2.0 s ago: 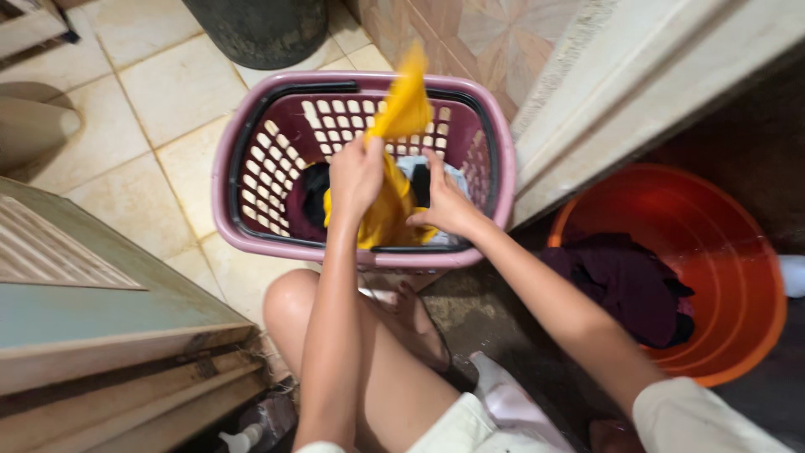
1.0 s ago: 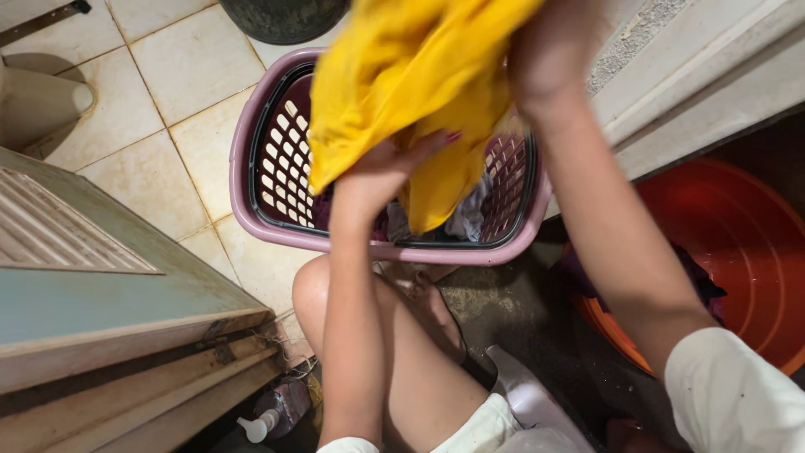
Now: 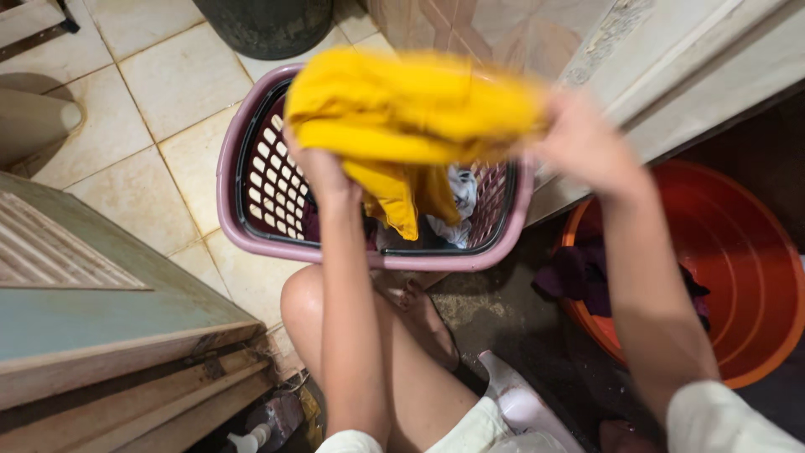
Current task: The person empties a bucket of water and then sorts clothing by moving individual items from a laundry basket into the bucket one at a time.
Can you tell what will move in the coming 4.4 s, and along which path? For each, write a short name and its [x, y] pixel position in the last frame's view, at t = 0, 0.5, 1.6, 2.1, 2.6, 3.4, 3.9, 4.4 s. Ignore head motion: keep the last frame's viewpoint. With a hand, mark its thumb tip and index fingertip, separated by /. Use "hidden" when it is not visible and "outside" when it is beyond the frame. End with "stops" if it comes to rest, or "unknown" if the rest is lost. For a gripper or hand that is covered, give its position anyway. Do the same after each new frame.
yellow garment: [402, 123] [465, 166] [603, 237] stops
dark plum garment: [591, 277] [591, 277] [629, 281] [644, 255] stops
thin black garment: [336, 180] [336, 180] [336, 180] [336, 180] [352, 172] [410, 118] [684, 269] [687, 289]
left hand: [319, 108]/[314, 92] [420, 133]/[443, 116] [442, 176]/[423, 145] [375, 161]/[368, 144] [271, 127]/[272, 122] [408, 120]/[410, 97] [463, 171]/[439, 139] [288, 93]/[283, 80]
right hand: [507, 149]/[488, 97] [492, 204]/[518, 155] [643, 252]/[659, 240] [394, 195]/[390, 182] [391, 220]/[376, 212] [458, 197]/[458, 100] [719, 290]/[737, 273] [364, 186]/[350, 169]

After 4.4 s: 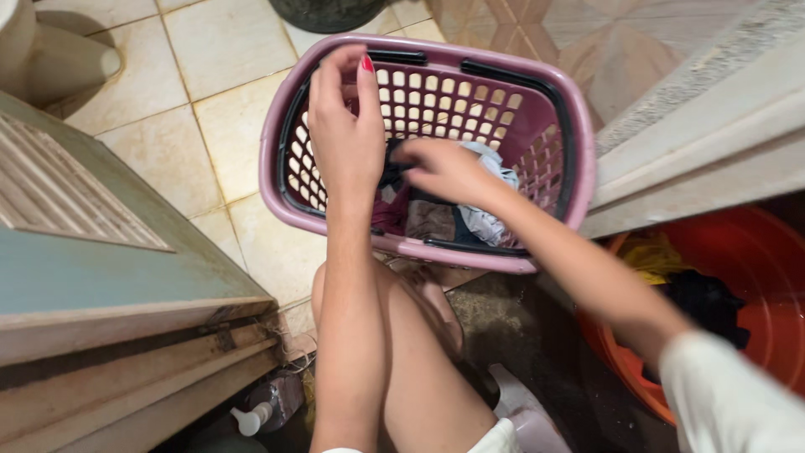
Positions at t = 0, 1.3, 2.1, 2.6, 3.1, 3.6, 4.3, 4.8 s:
maroon garment: [391, 211] [674, 141] outside [738, 263] [738, 263] [738, 263] hidden hidden
black garment: [395, 164] [395, 164] [395, 164] [395, 164] [395, 164] [428, 179] [505, 91] outside
left hand: [367, 68]/[362, 52] [556, 158]/[559, 120] [564, 191]/[553, 152] [512, 261]/[503, 251] [412, 121]/[406, 108] [421, 111]/[407, 100] [435, 86]/[477, 83] [593, 172]/[579, 148]
right hand: [415, 177]/[403, 157] outside/[751, 148] outside [495, 165]/[491, 151] [471, 199]/[479, 190] [434, 197]/[441, 166] [570, 69]/[552, 48] outside

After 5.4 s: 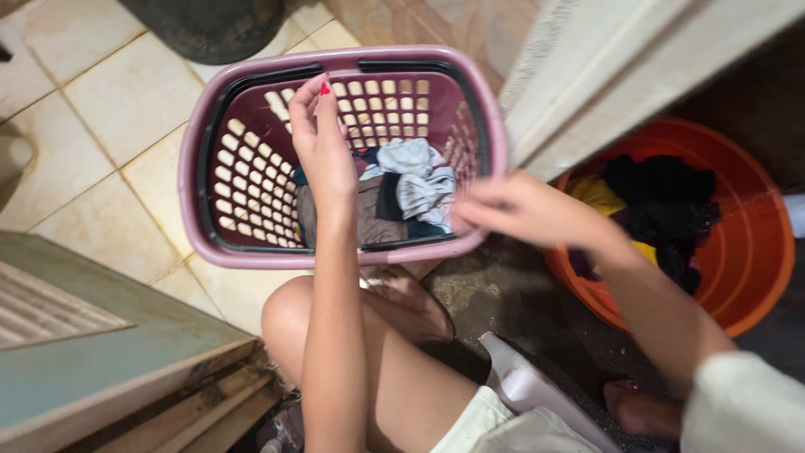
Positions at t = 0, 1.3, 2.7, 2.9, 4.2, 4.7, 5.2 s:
pale blue-grey garment: [420, 180] [352, 83] [361, 52] [308, 89] [387, 129] [731, 191] [783, 234]
left hand: [327, 95]/[326, 78] [370, 113]/[342, 99] [337, 124]/[326, 113] [320, 123]/[317, 117] [367, 126]/[381, 99] [486, 214]/[501, 174] [532, 155]/[533, 155]
right hand: [471, 217]/[464, 225] [382, 15]/[379, 23] unknown

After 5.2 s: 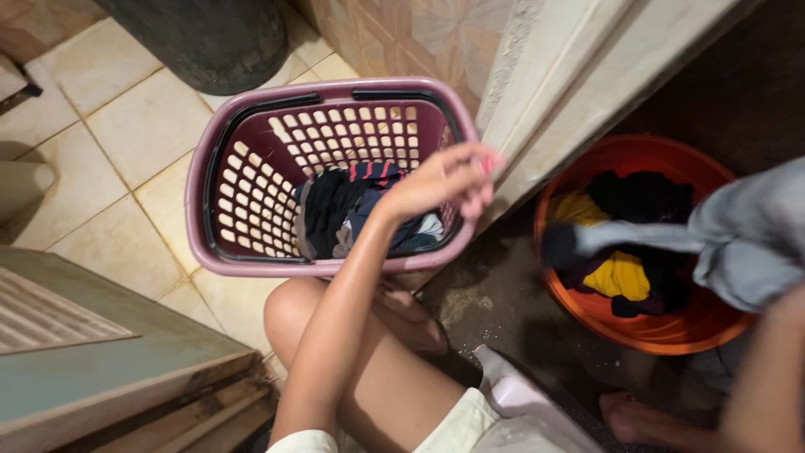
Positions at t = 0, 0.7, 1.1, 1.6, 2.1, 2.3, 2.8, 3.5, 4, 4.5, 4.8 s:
pale blue-grey garment: [748, 239] [647, 252] stops
navy garment with pink stripes: [375, 195] [373, 215] [376, 212] [349, 122] [281, 119] [272, 126] [423, 178] [652, 256] stops
black shorts with yellow label: [327, 208] [327, 208] [327, 208] [327, 208] [327, 208] [327, 208] [327, 208] [327, 208] [354, 212] [356, 122] [375, 123]
left hand: [481, 169]/[486, 169] [353, 129]/[350, 127] [341, 162]/[330, 141] [346, 170]/[322, 123] [278, 122]/[286, 103] [251, 128]/[271, 103] [351, 173]/[327, 154] [340, 167]/[326, 152] [318, 149]/[283, 120] [357, 206]/[343, 150] [362, 142]/[354, 113]
right hand: [773, 231]/[804, 242] [390, 204]/[376, 158] [380, 184]/[375, 179] [365, 34]/[410, 55] [360, 197]/[342, 135] [361, 139]/[346, 119] unknown

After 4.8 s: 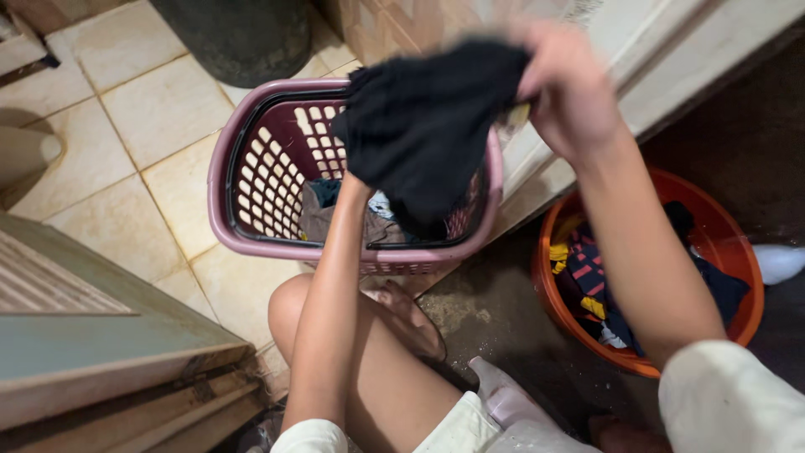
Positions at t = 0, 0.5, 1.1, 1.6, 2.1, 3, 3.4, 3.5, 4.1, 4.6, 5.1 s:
black shorts with yellow label: [428, 126] [455, 164] [716, 237] [680, 225] stops
grey-brown garment: [324, 216] [324, 216] [324, 216] [324, 216] [372, 238] [509, 122] [449, 136] [482, 142] [757, 235] [632, 256] [632, 256]
dark teal garment: [327, 193] [327, 193] [327, 193] [327, 193] [327, 193] [327, 193] [327, 193] [327, 193] [327, 193] [327, 193] [388, 231]
left hand: [394, 145]/[388, 116] [449, 156]/[458, 135] [432, 166]/[427, 151] [418, 165]/[414, 152] [366, 142]/[364, 131] [447, 188]/[446, 130] [401, 109]/[432, 95] [429, 128]/[470, 114] [486, 159]/[479, 131] [422, 124]/[418, 110] [368, 112]/[365, 96]
right hand: [517, 87]/[512, 77] [492, 219]/[518, 155] [727, 259]/[787, 251] [518, 223]/[514, 216] [375, 245]/[380, 214] [537, 91]/[532, 37] [544, 232]/[572, 133] [498, 208]/[517, 144] [768, 251]/[781, 230] [463, 207]/[456, 194] [416, 251]/[408, 229]

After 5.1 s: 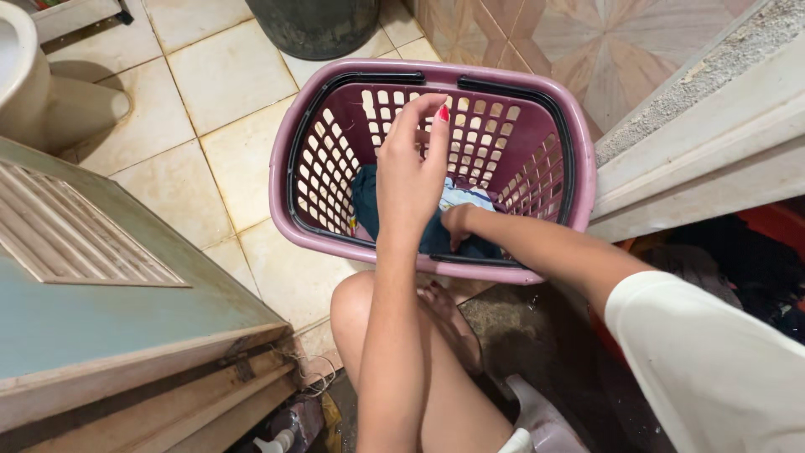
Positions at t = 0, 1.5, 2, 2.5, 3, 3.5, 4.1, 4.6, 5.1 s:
dark teal garment: [428, 226] [784, 310] [717, 340] [717, 340] [717, 340] [717, 340] [717, 340] hidden hidden
light blue striped garment: [465, 199] [465, 199] [465, 199] [471, 231] [482, 195] [603, 185] outside [771, 303] [771, 303]
purple garment: [558, 204] [558, 204] [558, 204] [558, 204] [558, 204] [558, 204] [558, 204] [558, 204] [474, 216]
left hand: [442, 117]/[439, 98] [662, 258]/[663, 200] [580, 161]/[573, 139] [493, 134]/[491, 118] [468, 245]/[437, 149] [573, 173]/[596, 149] [528, 149]/[523, 130] [490, 133]/[480, 121] [475, 155]/[458, 126]
right hand: [455, 252]/[449, 227] outside [713, 319]/[736, 298] [476, 235]/[477, 231] [509, 161]/[497, 160] [598, 247]/[620, 189] [787, 326]/[799, 313] [455, 184]/[454, 177] [450, 204]/[455, 205]

